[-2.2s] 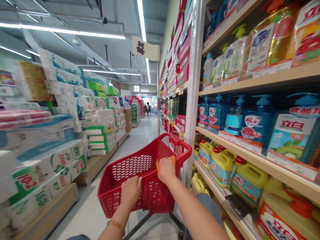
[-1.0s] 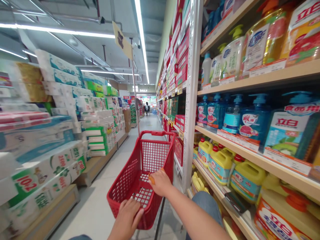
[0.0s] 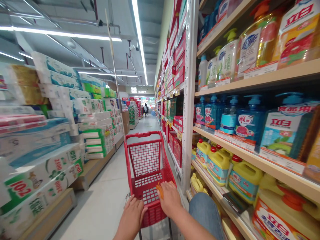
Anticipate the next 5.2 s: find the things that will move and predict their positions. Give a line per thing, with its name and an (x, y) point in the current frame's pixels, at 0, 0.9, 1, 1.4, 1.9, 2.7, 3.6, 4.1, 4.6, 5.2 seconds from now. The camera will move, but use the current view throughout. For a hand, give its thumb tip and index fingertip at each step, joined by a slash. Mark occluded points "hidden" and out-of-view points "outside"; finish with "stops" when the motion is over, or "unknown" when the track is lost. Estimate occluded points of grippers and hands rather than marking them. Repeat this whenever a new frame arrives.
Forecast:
small red shopping cart with flag: (149, 179) (144, 175) (143, 174) (139, 173) (135, 177) (134, 182) (141, 179) (141, 178) (137, 179) (137, 175)
left hand: (145, 205)/(144, 208) (153, 201)/(150, 196) (156, 199)/(153, 194) (153, 188)/(150, 185) (151, 181)/(149, 181) (137, 178)/(133, 180) (108, 181)/(110, 182) (117, 183)/(122, 186) (127, 179)/(129, 182) (130, 168)/(131, 167)
right hand: (160, 190)/(159, 184) (163, 189)/(162, 180) (157, 197)/(157, 185) (158, 190)/(158, 181) (159, 185)/(160, 178) (157, 176)/(158, 172) (154, 170)/(154, 168) (151, 169)/(148, 167) (153, 173)/(153, 164) (154, 174)/(151, 173)

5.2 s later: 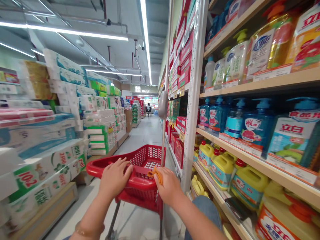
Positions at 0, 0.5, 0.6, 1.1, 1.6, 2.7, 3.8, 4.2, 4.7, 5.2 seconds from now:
small red shopping cart with flag: (139, 175) (140, 175) (140, 175) (145, 175) (149, 174) (150, 174) (145, 173) (144, 177) (144, 180) (148, 179)
left hand: (133, 167)/(133, 166) (125, 171)/(127, 170) (120, 173)/(121, 171) (134, 171)/(131, 175) (136, 174)/(132, 185) (144, 176)/(151, 178) (150, 174)/(151, 179) (143, 174)/(146, 174) (139, 180)/(141, 179) (134, 187)/(133, 186)
right hand: (156, 174)/(153, 173) (143, 187)/(144, 168) (153, 182)/(155, 165) (150, 167)/(154, 158) (143, 166)/(145, 164) (152, 172)/(153, 166) (149, 177)/(152, 177) (161, 168)/(163, 171) (164, 171)/(164, 171) (154, 175)/(156, 175)

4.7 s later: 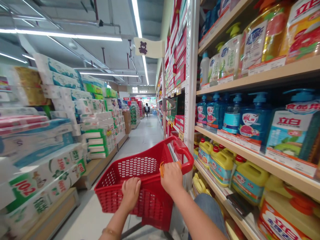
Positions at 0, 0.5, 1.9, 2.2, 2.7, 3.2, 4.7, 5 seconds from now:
small red shopping cart with flag: (143, 181) (148, 180) (151, 175) (152, 177) (154, 176) (153, 176) (140, 178) (138, 178)
left hand: (139, 182)/(141, 181) (134, 189)/(133, 189) (138, 204)/(138, 207) (138, 213)/(134, 212) (142, 208)/(139, 208) (145, 202)/(142, 206) (157, 192)/(152, 191) (150, 188)/(145, 186)
right hand: (163, 172)/(163, 172) (154, 176)/(156, 175) (144, 190)/(145, 186) (147, 193)/(148, 190) (154, 193)/(155, 193) (163, 192)/(161, 190) (168, 188)/(168, 187) (172, 191)/(171, 189)

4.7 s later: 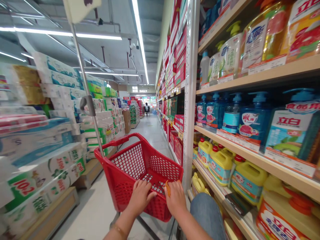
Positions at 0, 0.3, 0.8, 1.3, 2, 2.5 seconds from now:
small red shopping cart with flag: (139, 177) (137, 177) (133, 181) (130, 183) (130, 186) (132, 184)
left hand: (156, 192)/(152, 190) (150, 187)/(144, 185) (140, 181)/(136, 182) (129, 181)/(125, 183) (95, 188)/(91, 190) (100, 187)/(104, 193)
right hand: (167, 187)/(167, 187) (171, 191)/(170, 188) (168, 183)/(169, 176) (156, 179)/(156, 174) (144, 180)/(145, 174) (140, 180)/(140, 172)

